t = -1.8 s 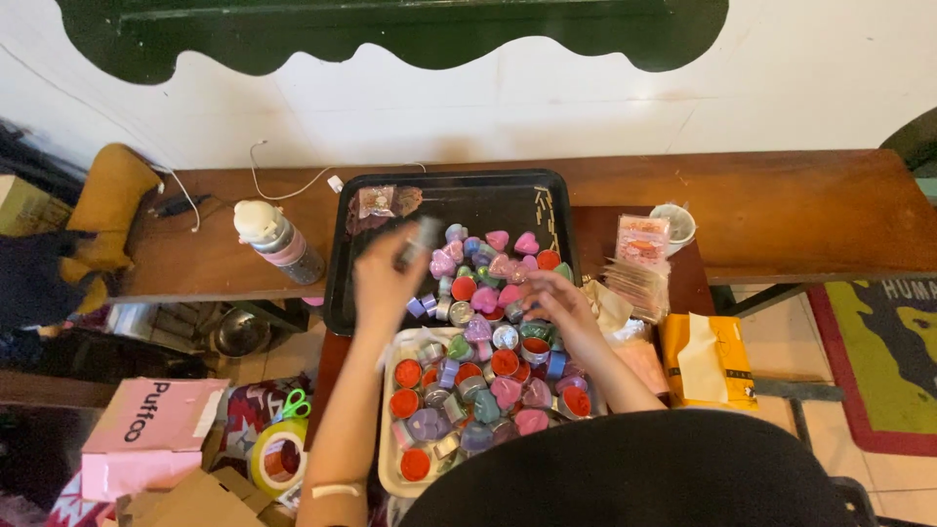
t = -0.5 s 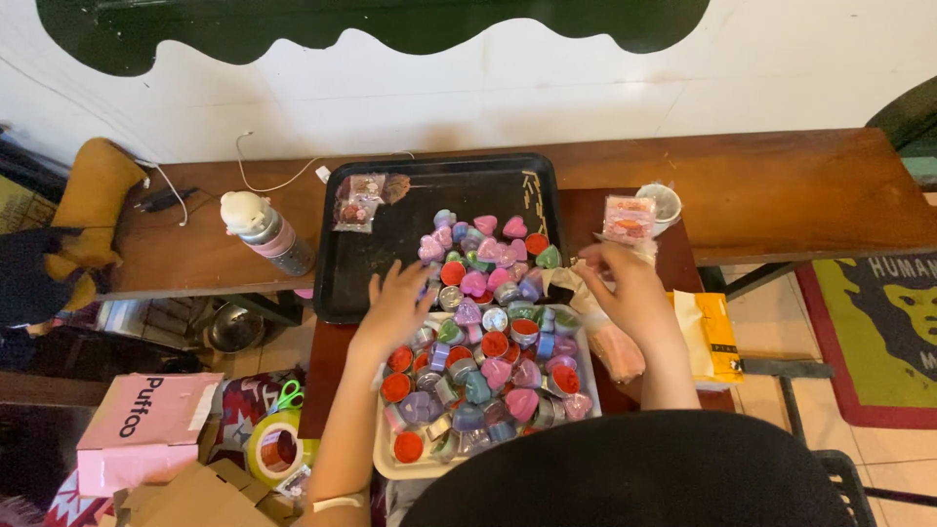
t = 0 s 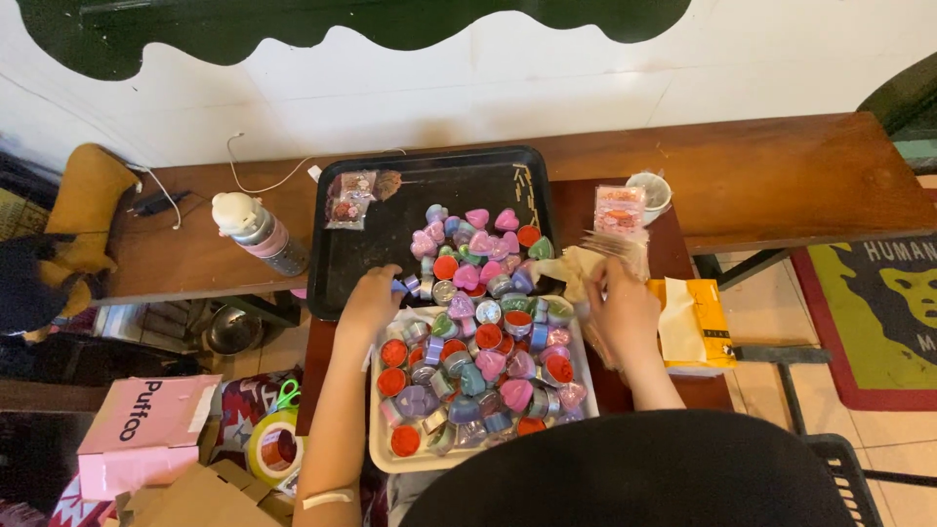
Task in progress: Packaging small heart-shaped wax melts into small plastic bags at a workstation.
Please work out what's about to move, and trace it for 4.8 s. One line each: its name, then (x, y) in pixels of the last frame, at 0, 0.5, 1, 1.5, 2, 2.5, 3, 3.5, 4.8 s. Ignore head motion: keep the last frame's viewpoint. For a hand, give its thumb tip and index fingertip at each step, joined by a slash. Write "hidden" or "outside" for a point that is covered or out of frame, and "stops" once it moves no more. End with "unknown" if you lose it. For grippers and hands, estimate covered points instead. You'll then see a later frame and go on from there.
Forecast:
crumpled beige tissue: (574, 268) (493, 262) (480, 282) (558, 268) (577, 264) (575, 271) stops
blue wax melt in metal cup: (398, 285) (419, 287) (444, 289) (472, 291) (477, 297) (478, 295) (479, 296) (480, 296) (613, 341)
small pink plastic bag: hidden hidden hidden hidden hidden hidden hidden (610, 315) (611, 276)
left hand: (400, 293)/(398, 268) (477, 303)/(470, 257) (473, 324)/(469, 280) (461, 311)/(457, 275) (466, 315)/(462, 277) (468, 313)/(463, 278) (469, 314)/(466, 277) (469, 315)/(467, 279) (612, 353)/(611, 317)
right hand: (589, 281)/(600, 275) (509, 285)/(496, 270) (481, 324)/(474, 294) (554, 278)/(564, 265) (578, 279)/(584, 255) (600, 285)/(607, 272) (622, 352)/(615, 343) (627, 296)/(634, 306) (614, 276)/(615, 255)

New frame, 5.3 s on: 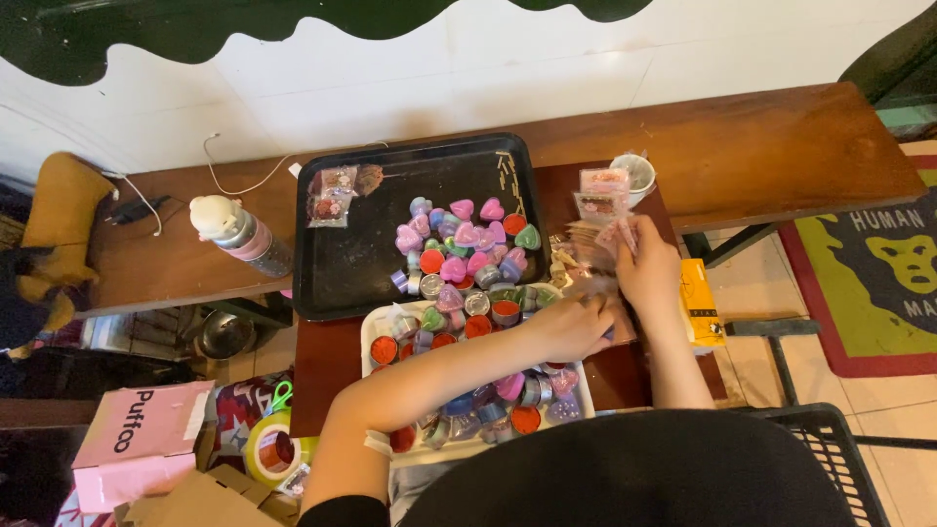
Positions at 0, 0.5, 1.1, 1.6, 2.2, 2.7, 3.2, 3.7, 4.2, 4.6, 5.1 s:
blue wax melt in metal cup: (608, 334) (509, 273) (476, 273) (490, 285) (505, 282) (503, 283) (494, 279) (494, 284) (478, 303) (480, 308) (487, 309)
small pink plastic bag: (616, 237) (530, 250) (483, 253) (472, 280) (470, 298) (473, 299) (475, 298) (471, 290) (471, 291) (479, 298) (487, 303)
left hand: (607, 346)/(603, 314) (504, 286)/(499, 251) (471, 284)/(479, 255) (479, 300)/(483, 261) (471, 291)/(463, 267) (480, 301)/(470, 281) (480, 300)/(476, 275) (483, 305)/(484, 274) (474, 296)/(474, 268) (475, 294)/(478, 273) (482, 293)/(483, 280)
right hand: (622, 236)/(626, 226) (529, 260)/(532, 253) (496, 300)/(491, 282) (486, 305)/(488, 271) (496, 292)/(513, 264) (497, 296)/(522, 271) (498, 293)/(497, 261) (495, 297)/(505, 284) (497, 300)/(498, 286) (500, 297)/(515, 269) (506, 290)/(509, 277)

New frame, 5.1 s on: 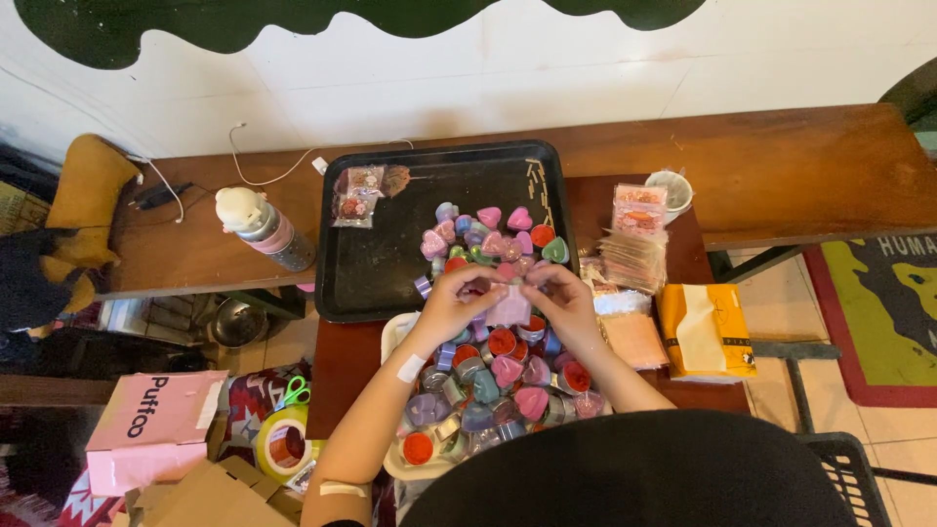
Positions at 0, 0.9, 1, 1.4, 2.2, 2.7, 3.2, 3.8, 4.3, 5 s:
crumpled beige tissue: (591, 271) (591, 271) (591, 271) (591, 271) (591, 271) (591, 271) (591, 271) (585, 267) (549, 268) (512, 275)
blue wax melt in metal cup: (507, 310) (512, 319) (512, 319) (511, 315) (516, 292) (515, 272) (495, 283) (458, 262) (446, 275) (483, 271)
small pink plastic bag: (507, 305) (512, 314) (512, 314) (511, 311) (516, 289) (515, 271) (495, 281) (458, 261) (446, 274) (483, 271)
left hand: (502, 295)/(503, 281) (493, 296)/(500, 297) (492, 296)/(500, 294) (483, 286)/(494, 291) (485, 283)/(489, 258) (492, 297)/(493, 252) (483, 292)/(484, 268) (440, 245)/(456, 233) (440, 256)/(472, 251) (483, 285)/(490, 252)
right hand: (526, 293)/(530, 279) (533, 299)/(535, 301) (534, 300)/(537, 302) (547, 298)/(536, 301) (539, 287)/(547, 276) (543, 276)/(556, 272) (512, 297)/(519, 275) (566, 273)/(578, 252) (568, 259)/(572, 253) (498, 288)/(506, 252)

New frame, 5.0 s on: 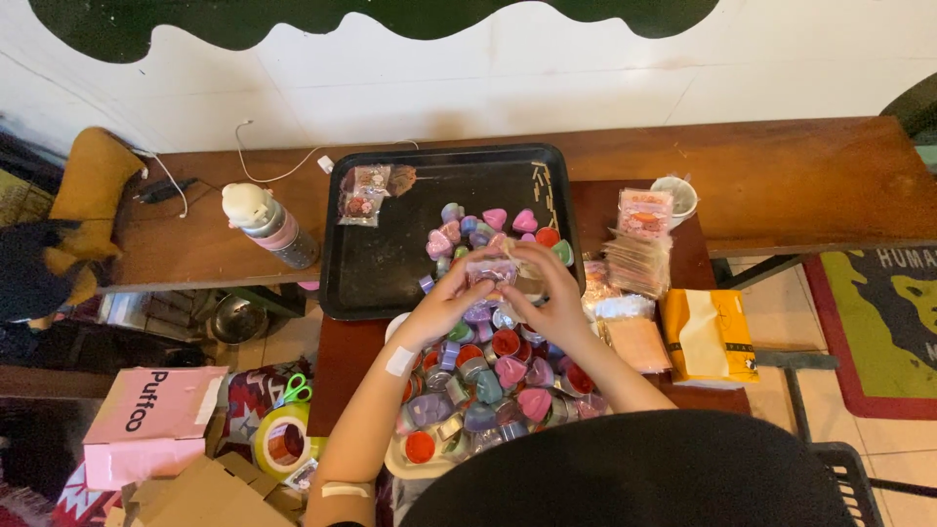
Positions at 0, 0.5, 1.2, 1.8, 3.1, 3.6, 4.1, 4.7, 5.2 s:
crumpled beige tissue: (520, 275) (521, 291) (568, 296) (567, 285) (578, 283) (579, 285) (512, 277) (505, 289) (508, 303)
blue wax melt in metal cup: (490, 271) (490, 275) (358, 240) stops
small pink plastic bag: (490, 271) (490, 275) (357, 239) stops
round red wax melt: (458, 265) (458, 265) (458, 265) (458, 265) (458, 265) (457, 264) hidden hidden (491, 296)
left hand: (490, 284)/(497, 252) (484, 279)/(488, 258) (351, 233)/(333, 231) (344, 227)/(329, 232) (476, 289)/(470, 263) (458, 280)/(458, 248) (503, 290)/(504, 261) (498, 306)/(501, 277) (503, 311)/(493, 282)
right hand: (505, 288)/(514, 252) (514, 279)/(520, 257) (580, 279)/(582, 258) (576, 297)/(582, 265) (609, 360)/(611, 340) (591, 315)/(601, 292) (534, 277)/(520, 280) (514, 309)/(511, 286) (524, 307)/(524, 293)

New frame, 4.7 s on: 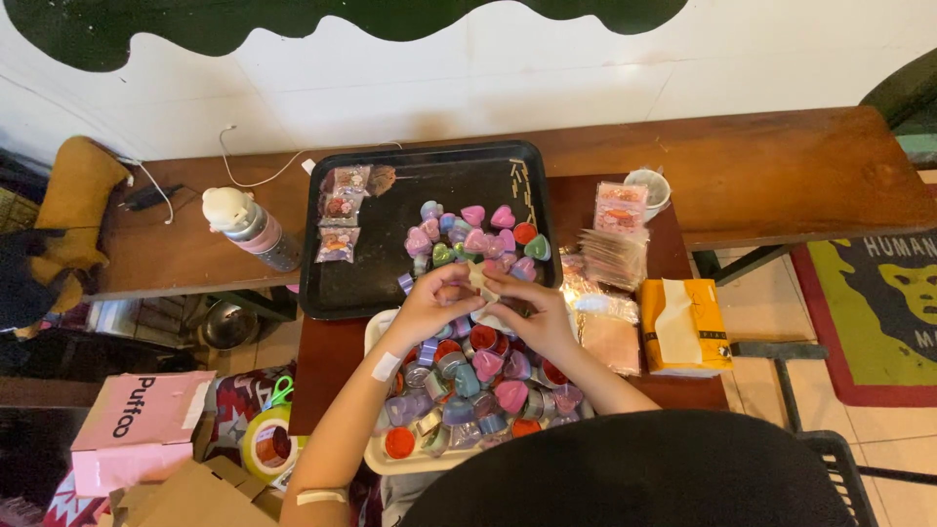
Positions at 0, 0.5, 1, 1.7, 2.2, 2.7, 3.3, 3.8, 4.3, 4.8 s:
crumpled beige tissue: (483, 288) (488, 302) (561, 272) (570, 282) stops
round red wax melt: hidden (466, 295) (410, 258) (401, 254) (371, 265) (382, 270) (382, 270) (382, 270) hidden hidden
small pink plastic bag: hidden hidden hidden hidden (602, 335) (607, 316) (625, 282) (578, 235) (370, 271) (349, 264)
left hand: (477, 306)/(479, 276) (480, 310)/(468, 281) (424, 265)/(400, 246) (417, 263)/(390, 231) (381, 272)/(355, 240) (573, 343)/(590, 323) (591, 338)/(590, 333) (548, 260)/(568, 265) (369, 265)/(371, 261) (346, 254)/(337, 263)
right hand: (492, 308)/(489, 285) (503, 306)/(503, 292) (564, 280)/(572, 273) (599, 302)/(603, 277) (607, 346)/(608, 339) (616, 302)/(620, 296) (637, 264)/(644, 263) (586, 258)/(589, 251) (413, 280)/(406, 259) (380, 285)/(378, 258)

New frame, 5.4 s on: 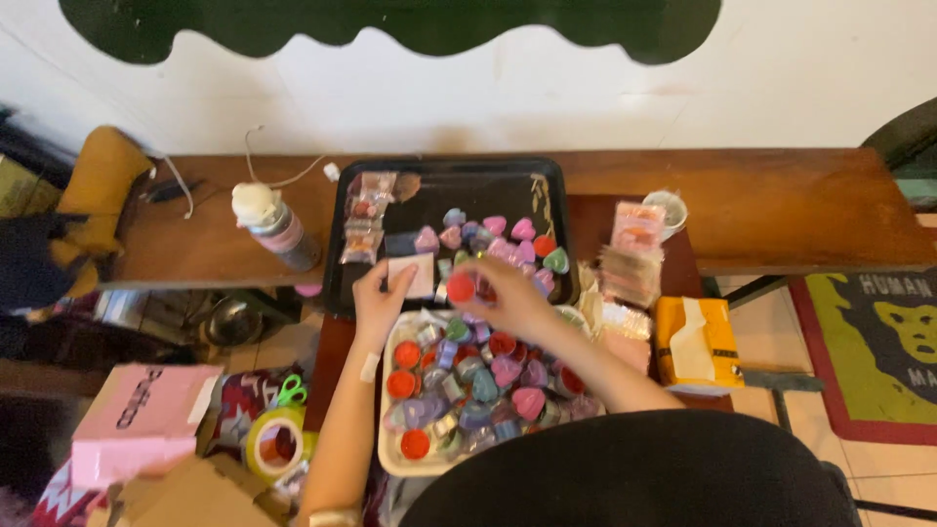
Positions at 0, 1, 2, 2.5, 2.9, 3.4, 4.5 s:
round red wax melt: (461, 288) (515, 285) (523, 272) (525, 269) (521, 272) (521, 274) hidden
small pink plastic bag: (411, 275) (435, 274) (492, 276) (505, 280) (505, 279) (513, 281) (512, 275)
left hand: (411, 269)/(408, 266) (430, 273)/(427, 269) (497, 283)/(485, 276) (505, 286)/(499, 276) (496, 287)/(496, 273) (510, 289)/(516, 260) (516, 282)/(525, 263)
right hand: (456, 310)/(455, 274) (508, 307)/(518, 268) (523, 287)/(529, 258) (527, 285)/(537, 267) (518, 289)/(534, 258) (519, 293)/(535, 272) (517, 294)/(520, 276)

